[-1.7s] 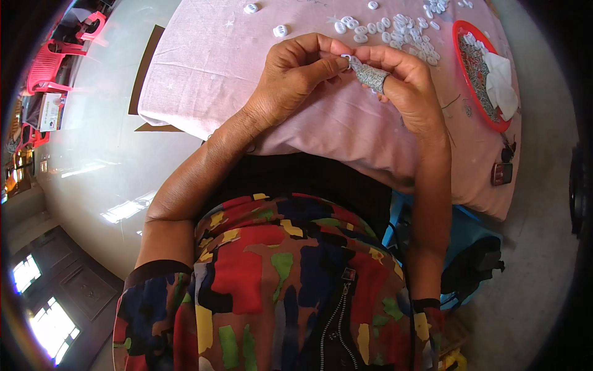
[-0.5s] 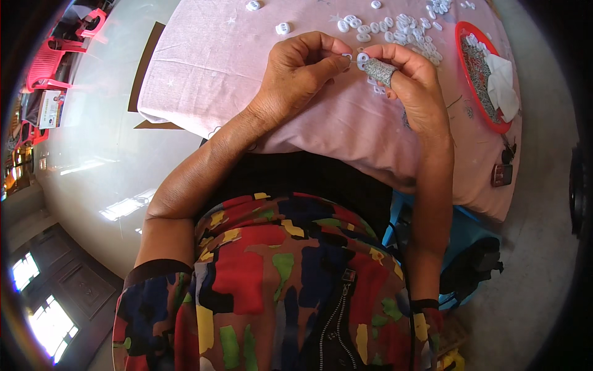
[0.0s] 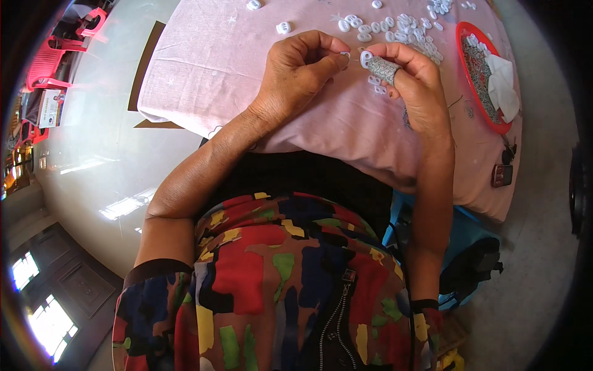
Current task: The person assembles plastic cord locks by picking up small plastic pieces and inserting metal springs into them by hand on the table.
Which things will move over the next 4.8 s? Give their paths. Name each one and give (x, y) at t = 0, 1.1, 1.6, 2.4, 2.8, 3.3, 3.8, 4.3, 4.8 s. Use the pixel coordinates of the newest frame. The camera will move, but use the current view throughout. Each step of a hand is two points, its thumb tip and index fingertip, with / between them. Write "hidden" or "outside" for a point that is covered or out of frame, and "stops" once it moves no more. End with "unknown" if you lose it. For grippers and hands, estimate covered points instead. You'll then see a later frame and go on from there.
white oval cord lock shell: (366, 59) (366, 59) (365, 61) (365, 64) (363, 64) (362, 63) (359, 68) (357, 72) (357, 72)
small white plastic cord lock insert: (346, 58) (346, 57) (347, 59) (351, 62) (349, 71) (345, 72) (342, 74) (343, 60) (347, 58)
left hand: (344, 60)/(347, 56) (344, 58)/(348, 54) (344, 60)/(348, 56) (344, 61)/(353, 55) (349, 64)/(351, 64) (346, 68)/(346, 68) (346, 62)/(347, 65) (338, 61)/(349, 54) (339, 57)/(348, 52)
right hand: (382, 64)/(367, 53) (381, 64)/(367, 51) (381, 65)/(366, 52) (382, 67)/(365, 56) (382, 67)/(366, 55) (375, 66)/(363, 54) (367, 70)/(357, 51) (368, 64)/(364, 56) (363, 66)/(362, 59)

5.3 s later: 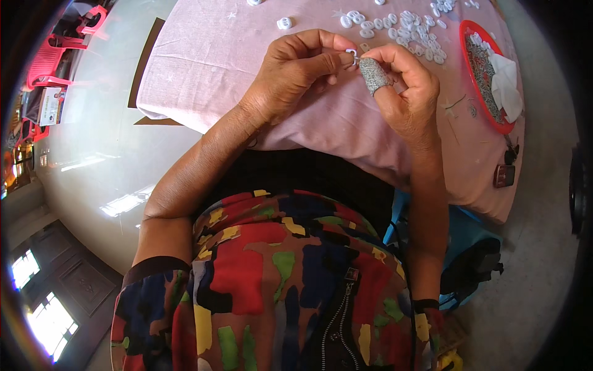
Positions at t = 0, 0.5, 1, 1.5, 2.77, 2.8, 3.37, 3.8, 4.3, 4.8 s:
white oval cord lock shell: (362, 69) (362, 69) (362, 69) (362, 69) (368, 58) (368, 58) (364, 58) (362, 58) (358, 61) (361, 49)
small white plastic cord lock insert: (351, 57) (350, 60) (351, 57) (335, 45) (345, 52) (346, 52) (348, 54) (354, 59) hidden hidden
left hand: (346, 58)/(352, 51) (347, 62)/(352, 57) (347, 60)/(353, 52) (331, 47)/(338, 40) (343, 55)/(346, 52) (343, 55)/(346, 52) (346, 57)/(347, 54) (349, 58)/(353, 53) (347, 57)/(350, 56) (348, 45)/(352, 46)
right hand: (369, 66)/(368, 58) (365, 70)/(362, 60) (368, 63)/(366, 56) (384, 59)/(380, 46) (380, 61)/(370, 48) (380, 61)/(370, 48) (377, 64)/(366, 49) (376, 64)/(365, 48) (372, 63)/(360, 52) (367, 59)/(362, 41)

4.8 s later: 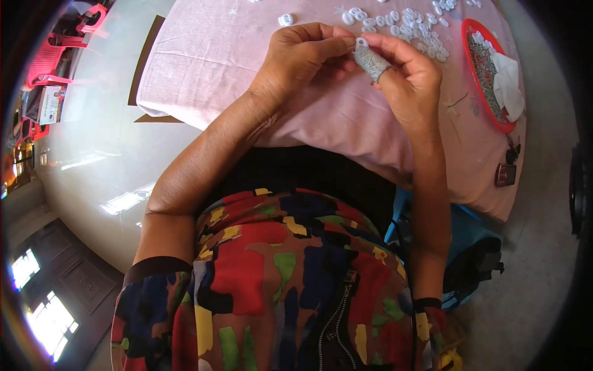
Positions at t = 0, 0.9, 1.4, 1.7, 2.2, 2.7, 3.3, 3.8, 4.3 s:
white oval cord lock shell: (361, 45) (360, 55) (363, 59) (365, 61) (366, 64) (363, 64) hidden hidden hidden
left hand: (348, 41)/(352, 42) (351, 46)/(356, 57) (354, 50)/(358, 58) (354, 50)/(359, 56) (358, 54)/(360, 61) (357, 54)/(356, 63) (356, 54)/(354, 63) (353, 55)/(352, 62) (296, 19)/(289, 12)
right hand: (368, 55)/(363, 36) (361, 71)/(361, 41) (366, 71)/(361, 45) (369, 72)/(361, 44) (371, 75)/(361, 47) (366, 72)/(360, 48) (369, 70)/(372, 60) (367, 66)/(369, 63) (408, 74)/(402, 64)

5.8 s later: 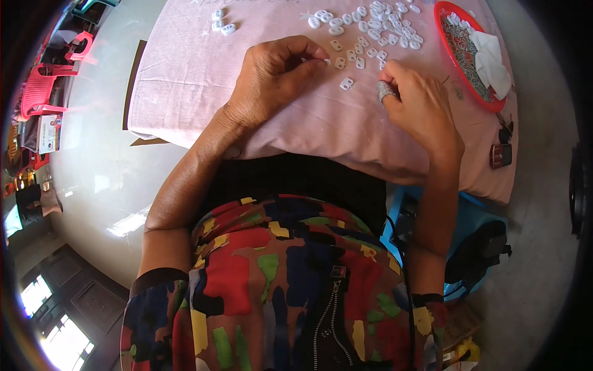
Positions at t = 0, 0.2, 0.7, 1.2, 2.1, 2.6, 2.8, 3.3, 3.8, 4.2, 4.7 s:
small white plastic cord lock insert: (327, 61) (328, 63) (325, 64) (331, 75) (335, 82) (340, 77) (337, 70) (343, 84) (334, 89) (327, 93) (327, 99)
left hand: (320, 65)/(322, 58) (322, 66)/(324, 56) (322, 65)/(327, 58) (328, 78)/(335, 71) (333, 74)/(334, 72) (335, 70)/(346, 62) (331, 69)/(343, 58) (342, 77)/(350, 72) (341, 76)/(346, 72) (323, 91)/(331, 85) (340, 40)/(343, 39)
right hand: (394, 89)/(393, 81) (396, 87)/(395, 79) (399, 90)/(398, 80) (388, 90)/(385, 80) (355, 84)/(351, 69) (353, 80)/(352, 72) (354, 80)/(352, 73) (364, 83)/(359, 80) (371, 85)/(367, 80) (381, 86)/(376, 75) (392, 29)/(391, 21)

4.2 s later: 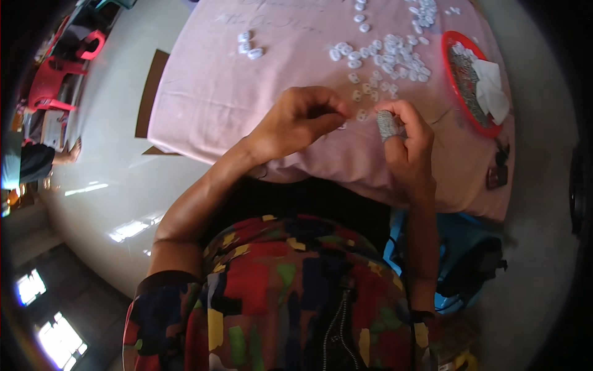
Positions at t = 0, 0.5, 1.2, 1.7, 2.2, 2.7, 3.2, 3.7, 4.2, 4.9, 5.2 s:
small white plastic cord lock insert: (343, 125) (343, 131) (344, 140) (318, 205) (320, 204) (348, 93) (365, 52) (373, 58) stops
bunch of white oval plastic shells: (398, 56) (394, 58) (364, 81) stops
left hand: (340, 123)/(347, 118) (356, 74)/(358, 73) (337, 136)/(344, 135) (316, 202)/(318, 200) (318, 199)/(323, 199) (346, 88)/(350, 87) (363, 45)/(368, 47) (369, 54)/(374, 54) (366, 50)/(373, 48) (364, 52)/(371, 50) (364, 56)/(370, 53)
right hand: (391, 120)/(387, 110) (402, 65)/(401, 56) (406, 149)/(400, 133) (405, 154)/(399, 142) (420, 146)/(421, 132) (399, 80)/(393, 72) (387, 57)/(382, 51) (391, 72)/(382, 59) (389, 65)/(383, 54) (389, 69)/(381, 54) (387, 70)/(379, 56)

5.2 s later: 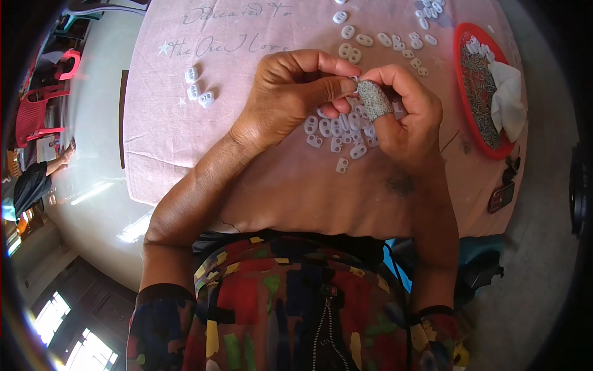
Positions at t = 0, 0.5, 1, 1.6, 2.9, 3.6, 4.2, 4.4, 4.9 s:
small white plastic cord lock insert: (355, 83) (352, 80) (342, 68) (354, 86) (338, 70) (342, 77) stops
white oval cord lock shell: hidden hidden hidden hidden (355, 87) (364, 76) (360, 78) (365, 74) (359, 77)
left hand: (347, 84)/(356, 75) (340, 72)/(349, 63) (328, 62)/(339, 54) (346, 79)/(356, 69) (326, 62)/(340, 53) (333, 68)/(346, 61) (333, 68)/(347, 60) (334, 69)/(346, 59) (338, 74)/(346, 64)
right hand: (380, 98)/(368, 80) (382, 99)/(368, 74) (372, 120)/(357, 105) (383, 99)/(369, 75) (376, 102)/(359, 74) (378, 88)/(365, 67) (380, 94)/(364, 64) (381, 88)/(363, 61) (374, 87)/(363, 63)

